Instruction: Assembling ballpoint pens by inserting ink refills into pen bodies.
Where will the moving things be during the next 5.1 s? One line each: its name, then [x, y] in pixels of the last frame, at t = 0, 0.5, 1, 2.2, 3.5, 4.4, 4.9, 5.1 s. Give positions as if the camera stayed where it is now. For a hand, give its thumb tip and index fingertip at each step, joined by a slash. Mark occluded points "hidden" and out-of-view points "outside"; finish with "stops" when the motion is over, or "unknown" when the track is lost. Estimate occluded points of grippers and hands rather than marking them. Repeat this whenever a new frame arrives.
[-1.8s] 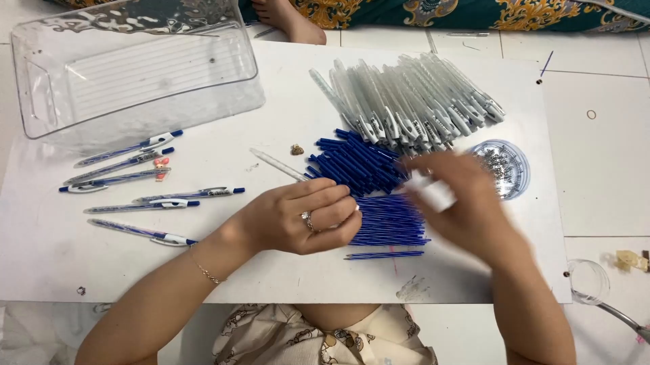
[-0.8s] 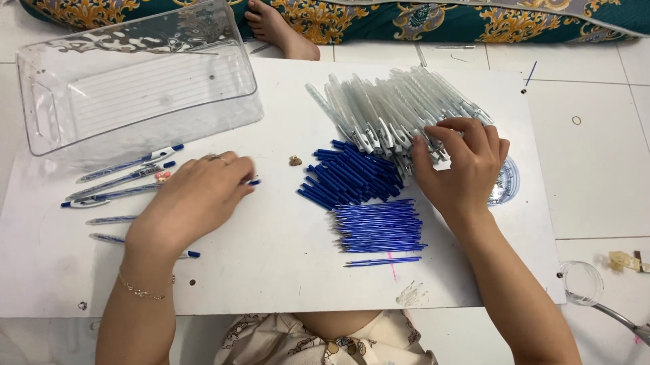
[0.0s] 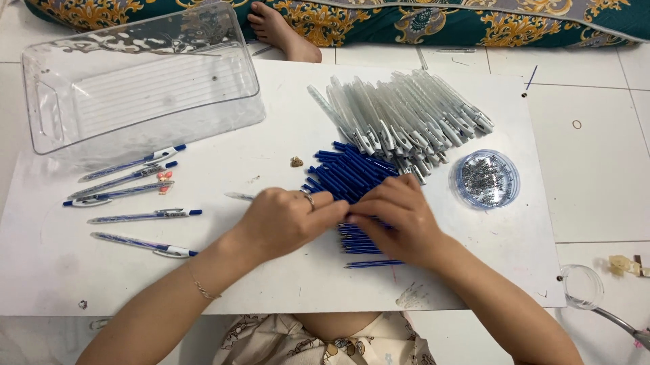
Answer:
clear ballpoint pen with grey clip: [284, 203] [230, 164] [254, 170] [226, 150] [329, 116] [299, 116] stops
clear ballpoint pen with white clip: [145, 216] [145, 216] [145, 216] [145, 216] [145, 216] [115, 226] [213, 206] [278, 216]
blue pen plunger: [350, 211] [336, 196] [330, 195] hidden hidden hidden hidden hidden
left hand: [337, 206]/[340, 208] [291, 170]/[284, 161] [317, 174]/[315, 183] [282, 137]/[293, 150] [315, 136]/[340, 134] [175, 246]/[191, 245] [268, 204]/[270, 203] [378, 225]/[364, 221]
right hand: [352, 214]/[350, 213] [345, 193]/[345, 195] [333, 198]/[336, 195] [411, 228]/[407, 225] [459, 177]/[462, 159] [427, 181]/[429, 161] [383, 201]/[376, 189] [370, 226]/[361, 212]

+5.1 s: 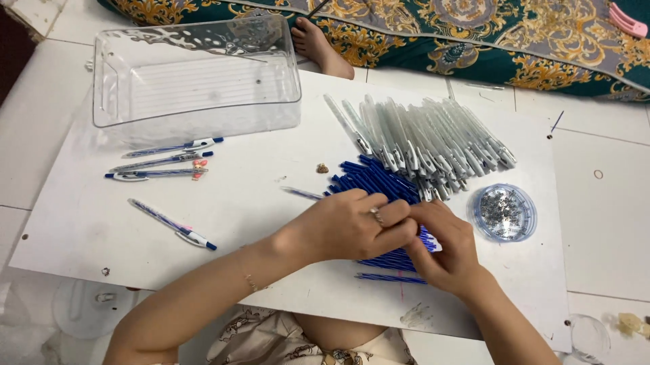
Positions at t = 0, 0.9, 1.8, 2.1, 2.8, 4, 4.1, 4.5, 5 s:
clear ballpoint pen with white clip: [335, 203] [288, 160] [270, 132] [331, 179] [331, 139] [342, 119] [342, 119] [342, 119] hidden
clear ballpoint pen with white clip: [173, 224] [173, 224] [173, 224] [173, 224] [173, 224] [173, 224] [173, 224] [293, 211] [343, 131]
blue pen plunger: [210, 246] [210, 246] [210, 246] [210, 246] [210, 246] [210, 246] [210, 246] [333, 209] [432, 175]
left hand: [411, 232]/[398, 225] [355, 163]/[340, 170] [333, 147]/[321, 156] [384, 215]/[376, 217] [349, 161]/[361, 158] [240, 175]/[267, 161] [172, 218]/[201, 192] [290, 218]/[305, 198] [326, 129]/[325, 124]
right hand: [400, 232]/[393, 218] [398, 186]/[397, 188] [433, 246]/[433, 241] [415, 205]/[374, 215] [522, 193]/[512, 190] [483, 192]/[493, 186] [482, 192]/[493, 183] [381, 238]/[385, 203] [445, 179]/[444, 175]

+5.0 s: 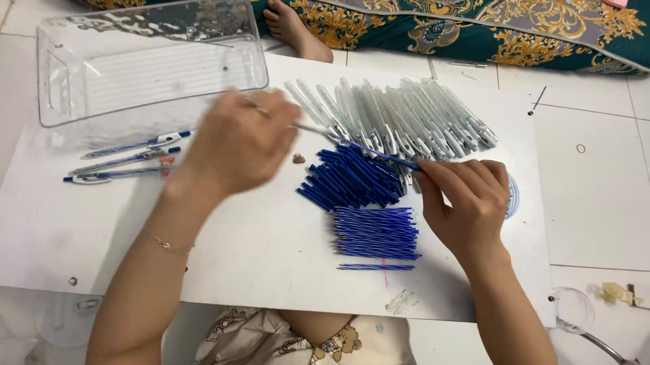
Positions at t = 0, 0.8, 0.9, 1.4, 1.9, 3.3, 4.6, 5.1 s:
clear ballpoint pen with white clip: [295, 124] [264, 137] [275, 150] [282, 156] [278, 149] [308, 128] hidden hidden
clear ballpoint pen with white clip: [118, 174] [118, 174] [118, 174] [118, 174] [118, 174] [118, 174] [115, 184] [306, 241]
blue pen plunger: [404, 163] [363, 171] [362, 171] [375, 177] hidden hidden hidden hidden
blue pen plunger: [68, 179] [68, 179] [68, 179] [68, 179] [68, 179] [68, 179] [66, 187] [220, 185]
blue striped ink refill: [366, 151] [332, 163] [333, 163] [343, 167] [398, 213] hidden hidden hidden
left hand: [293, 120]/[293, 114] [296, 162]/[303, 130] [281, 149]/[304, 147] [299, 159]/[310, 156] [309, 147]/[309, 146] [307, 140]/[324, 127] [178, 183]/[187, 170] [352, 225]/[356, 227]
right hand: [422, 165]/[420, 161] [378, 175]/[374, 171] [376, 176]/[373, 169] [374, 177]/[376, 156] [400, 213]/[400, 218] [484, 178]/[501, 173] [456, 182]/[466, 172] [364, 238]/[364, 186]

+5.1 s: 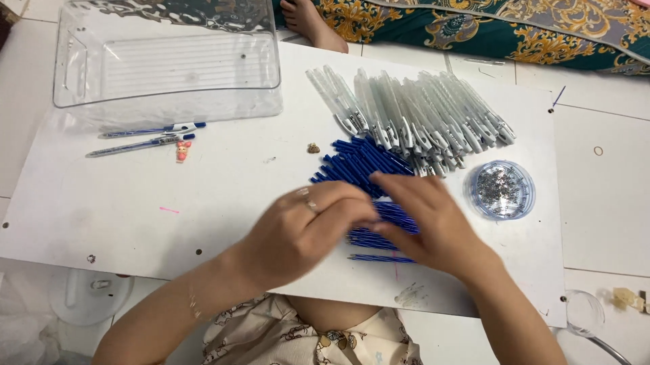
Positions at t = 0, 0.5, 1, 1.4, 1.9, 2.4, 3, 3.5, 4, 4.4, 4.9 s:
clear ballpoint pen with white clip: [330, 208] [321, 103] [246, 148] [276, 175] [271, 179] [292, 193] [289, 198] [309, 227] [328, 102] [339, 101] [334, 105]
blue pen plunger: [237, 164] [401, 168] [410, 159] [396, 158] [390, 158] [407, 173] hidden hidden hidden hidden hidden
blue striped ink refill: hidden [372, 153] [382, 144] [361, 140] [345, 129] [376, 160] [400, 196] hidden hidden hidden hidden
left hand: [364, 210]/[368, 212] [262, 64]/[258, 52] [257, 53]/[265, 38] [337, 114]/[343, 112] [332, 116]/[338, 116] [364, 158]/[369, 153] [366, 158]/[365, 173] [375, 180]/[381, 183] [313, 87]/[295, 65] [322, 70]/[312, 35] [333, 63]/[316, 49]
right hand: [373, 227]/[376, 175] [414, 185]/[409, 173] [422, 178]/[416, 166] [412, 173]/[403, 167] [384, 162]/[391, 153] [396, 177]/[396, 176] [404, 220]/[406, 199] [418, 179]/[414, 187] [479, 167]/[500, 170] [476, 168]/[492, 168] [476, 167]/[492, 166]

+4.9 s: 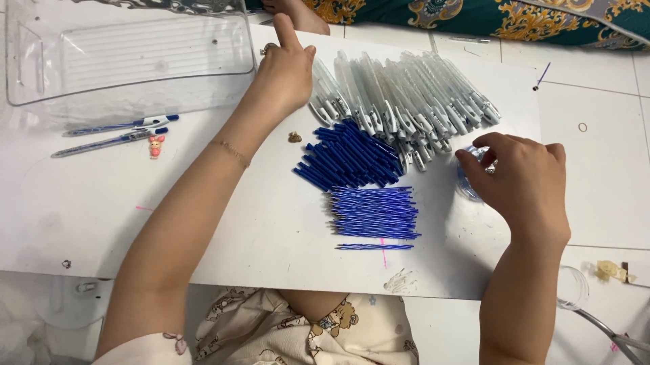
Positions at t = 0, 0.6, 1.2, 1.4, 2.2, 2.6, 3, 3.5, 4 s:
clear ballpoint pen with grey clip: [110, 143] [81, 148] [94, 164] [161, 186] [189, 111] [304, 114] [330, 151] [241, 86] [305, 133]
clear ballpoint pen with white clip: [122, 126] [122, 126] [94, 156] [164, 181] [171, 180] stops
blue pen plunger: [161, 131] [146, 134] [133, 136] [212, 177] [193, 98] [294, 131] [392, 163] [383, 150] [379, 156]
blue pen plunger: [173, 118] [173, 118] [120, 131] [203, 166] hidden hidden [227, 176] [227, 176] hidden
left hand: [307, 47]/[288, 32] [147, 154]/[138, 139] [114, 163]/[97, 153] [183, 187]/[178, 170] [194, 121]/[197, 112] [336, 127]/[350, 120] [373, 157]/[382, 156] [277, 86]/[300, 87] [354, 150]/[356, 155]
right hand: [462, 153]/[477, 150] [454, 159]/[467, 149] [451, 164]/[460, 155] [444, 164]/[453, 157] [416, 168]/[415, 160] [387, 188]/[397, 163] [393, 167]/[394, 171] [396, 153]/[397, 161] [374, 166]/[379, 150]

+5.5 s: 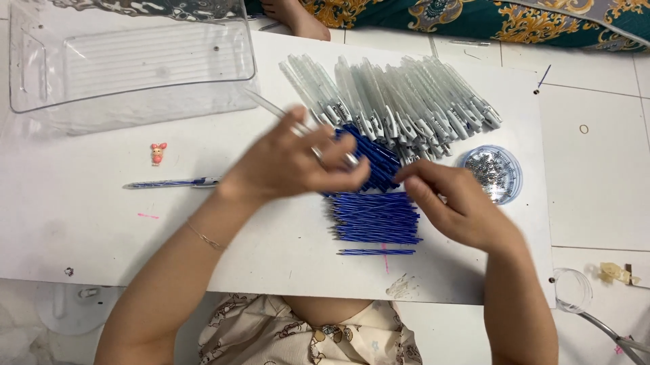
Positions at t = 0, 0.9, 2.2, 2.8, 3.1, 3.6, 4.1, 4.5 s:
clear ballpoint pen with grey clip: [303, 129] [318, 116] hidden hidden hidden hidden hidden hidden
clear ballpoint pen with white clip: [179, 184] [179, 184] [177, 184] [314, 192] [298, 181] [231, 125] [266, 131] [307, 153]
blue pen plunger: hidden hidden [228, 181] [369, 200] [369, 195] [398, 149] [385, 158] hidden
left hand: [346, 135]/[359, 150] [331, 131]/[333, 130] [180, 174]/[184, 182] [361, 205]/[359, 190] [352, 186]/[353, 177] [286, 122]/[296, 117] [348, 155]/[330, 160] [369, 187]/[352, 187]
right hand: [409, 182]/[396, 185] [491, 154]/[481, 144] [453, 156]/[462, 142] [373, 199]/[370, 198] [379, 191]/[380, 189] [421, 152]/[419, 156] [387, 158]/[390, 155] [369, 193]/[362, 192]

